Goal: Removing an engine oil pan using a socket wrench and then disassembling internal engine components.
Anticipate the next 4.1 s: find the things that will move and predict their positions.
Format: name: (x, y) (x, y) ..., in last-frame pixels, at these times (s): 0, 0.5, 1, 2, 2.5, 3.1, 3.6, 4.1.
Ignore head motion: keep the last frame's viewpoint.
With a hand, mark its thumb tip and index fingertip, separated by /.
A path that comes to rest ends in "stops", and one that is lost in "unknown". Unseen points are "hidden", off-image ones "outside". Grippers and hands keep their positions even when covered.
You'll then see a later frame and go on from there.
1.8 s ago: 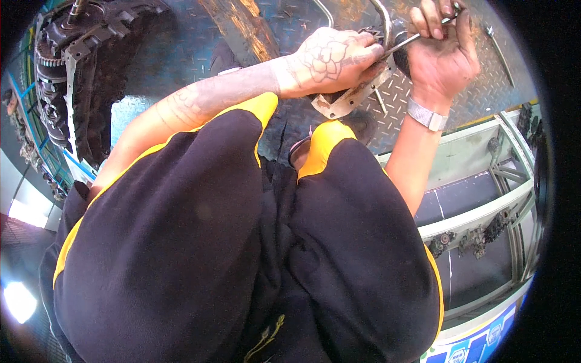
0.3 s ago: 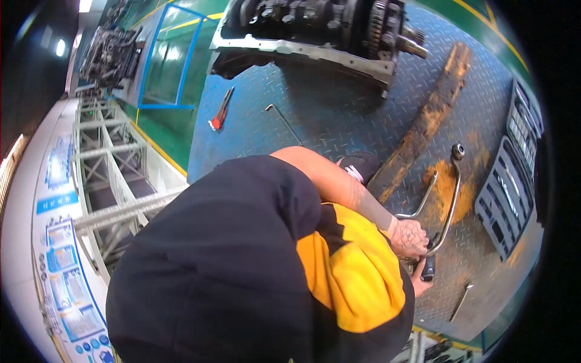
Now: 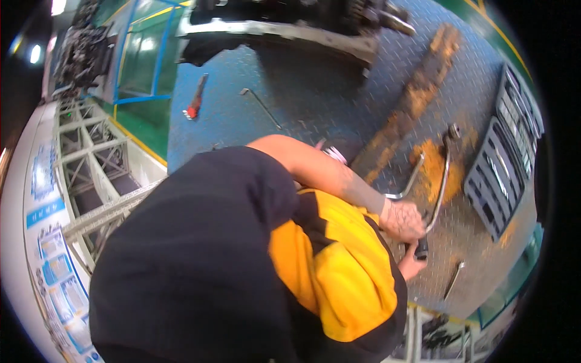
metal oil pump housing with black filter: (417, 243) (404, 229) (404, 227) (417, 201) (417, 201) (417, 201) (417, 201) (415, 197)
curved oil pickup tube: (444, 184) (450, 171) (450, 171) (450, 171) (455, 163) (490, 224) (438, 206) (434, 175)
left hand: (411, 240)/(408, 231) (208, 119)/(211, 122) (206, 154)/(201, 154) (192, 154)/(187, 156) (206, 209)/(202, 209) (188, 155)/(191, 163) (214, 156)/(211, 159) (311, 133)/(310, 137)
right hand: (413, 236)/(418, 254) (423, 240)/(427, 260) (423, 238)/(426, 256) (427, 237)/(425, 242) (456, 169)/(460, 171) (519, 191)/(513, 189) (429, 219)/(431, 220) (408, 180)/(393, 189)

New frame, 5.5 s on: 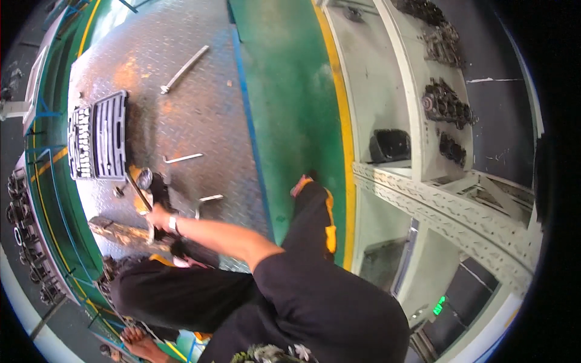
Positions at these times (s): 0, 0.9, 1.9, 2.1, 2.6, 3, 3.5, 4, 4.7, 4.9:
metal oil pump housing with black filter: (159, 207) (387, 137) (376, 122) (379, 126) (378, 119) (378, 119) (378, 119) (378, 119) hidden hidden
curved oil pickup tube: (138, 191) (396, 125) (383, 128) (391, 131) (427, 107) (380, 115) (382, 109) (382, 109) hidden hidden
left hand: (118, 326)/(123, 325) (240, 114)/(252, 125) (339, 110)/(343, 116) (339, 118)/(342, 123) (351, 116)/(354, 122) (341, 115)/(343, 121) (378, 116)/(377, 115) (373, 118)/(374, 115) (312, 231)/(305, 233) (355, 264)/(353, 263)
right hand: (156, 210)/(163, 207) (387, 140)/(384, 140) (379, 123)/(377, 124) (380, 129)/(379, 134) (417, 106)/(416, 110) (381, 117)/(383, 115) (360, 135)/(359, 139) (347, 135)/(347, 137) (329, 83)/(324, 79) (308, 100)/(304, 99)

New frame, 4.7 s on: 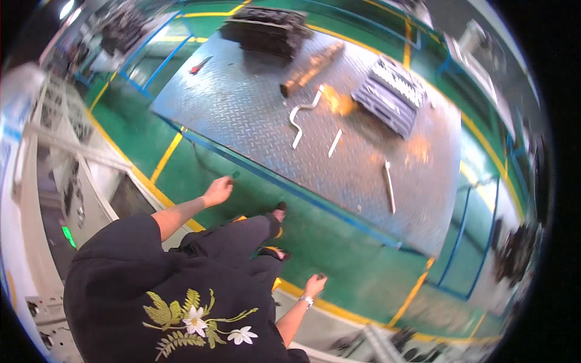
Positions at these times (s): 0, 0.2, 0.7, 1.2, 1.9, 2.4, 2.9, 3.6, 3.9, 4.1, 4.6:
engine block with crankshaft: (265, 32) (265, 32) (265, 32) (266, 27) (265, 39) (259, 44) (231, 43) (247, 55) (259, 54) (259, 56) (236, 65)
large silver hex key: hidden (226, 58) (226, 58) (226, 58) (226, 58) (226, 58) (226, 58) (230, 77) (224, 127) (254, 142) (324, 152)
left hand: (231, 185)/(232, 180) (174, 200)/(175, 199) (206, 121)/(205, 121) (236, 36)/(237, 35) (227, 51)/(232, 45) (222, 52)/(227, 49) (211, 40)/(220, 36) (207, 50)/(214, 48) (212, 51)/(219, 47) (208, 59)/(209, 58) (195, 96)/(197, 90)
right hand: (317, 276)/(322, 274) (318, 250)/(320, 248) (273, 137)/(277, 136) (298, 30)/(304, 39) (306, 41)/(318, 50) (301, 49)/(318, 58) (230, 78)/(238, 74) (233, 79)/(236, 81) (220, 123)/(221, 125) (252, 150)/(256, 155) (328, 151)/(332, 154)

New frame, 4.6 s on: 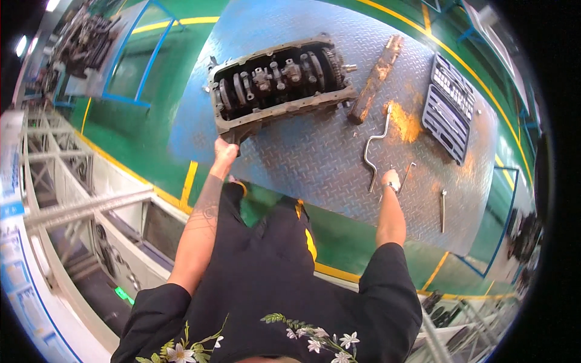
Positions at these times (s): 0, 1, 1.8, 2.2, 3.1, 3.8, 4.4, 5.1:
engine block with crankshaft: (280, 86) (274, 107) (255, 126) (248, 121) (274, 119) stops
large silver hex key: (389, 181) (379, 172) stops
left hand: (236, 145)/(233, 133) (221, 166)/(220, 158) (191, 151)/(191, 134) (194, 149)/(184, 125) (298, 107)/(302, 99) (300, 105)/(302, 98) (295, 106)/(295, 98) (344, 104)/(344, 86)
right hand: (388, 172)/(391, 173) (340, 115)/(346, 115) (349, 188)/(349, 183) (324, 179)/(328, 172) (335, 215)/(345, 210) (368, 188)/(375, 185) (361, 192)/(368, 193) (358, 168)/(364, 163)

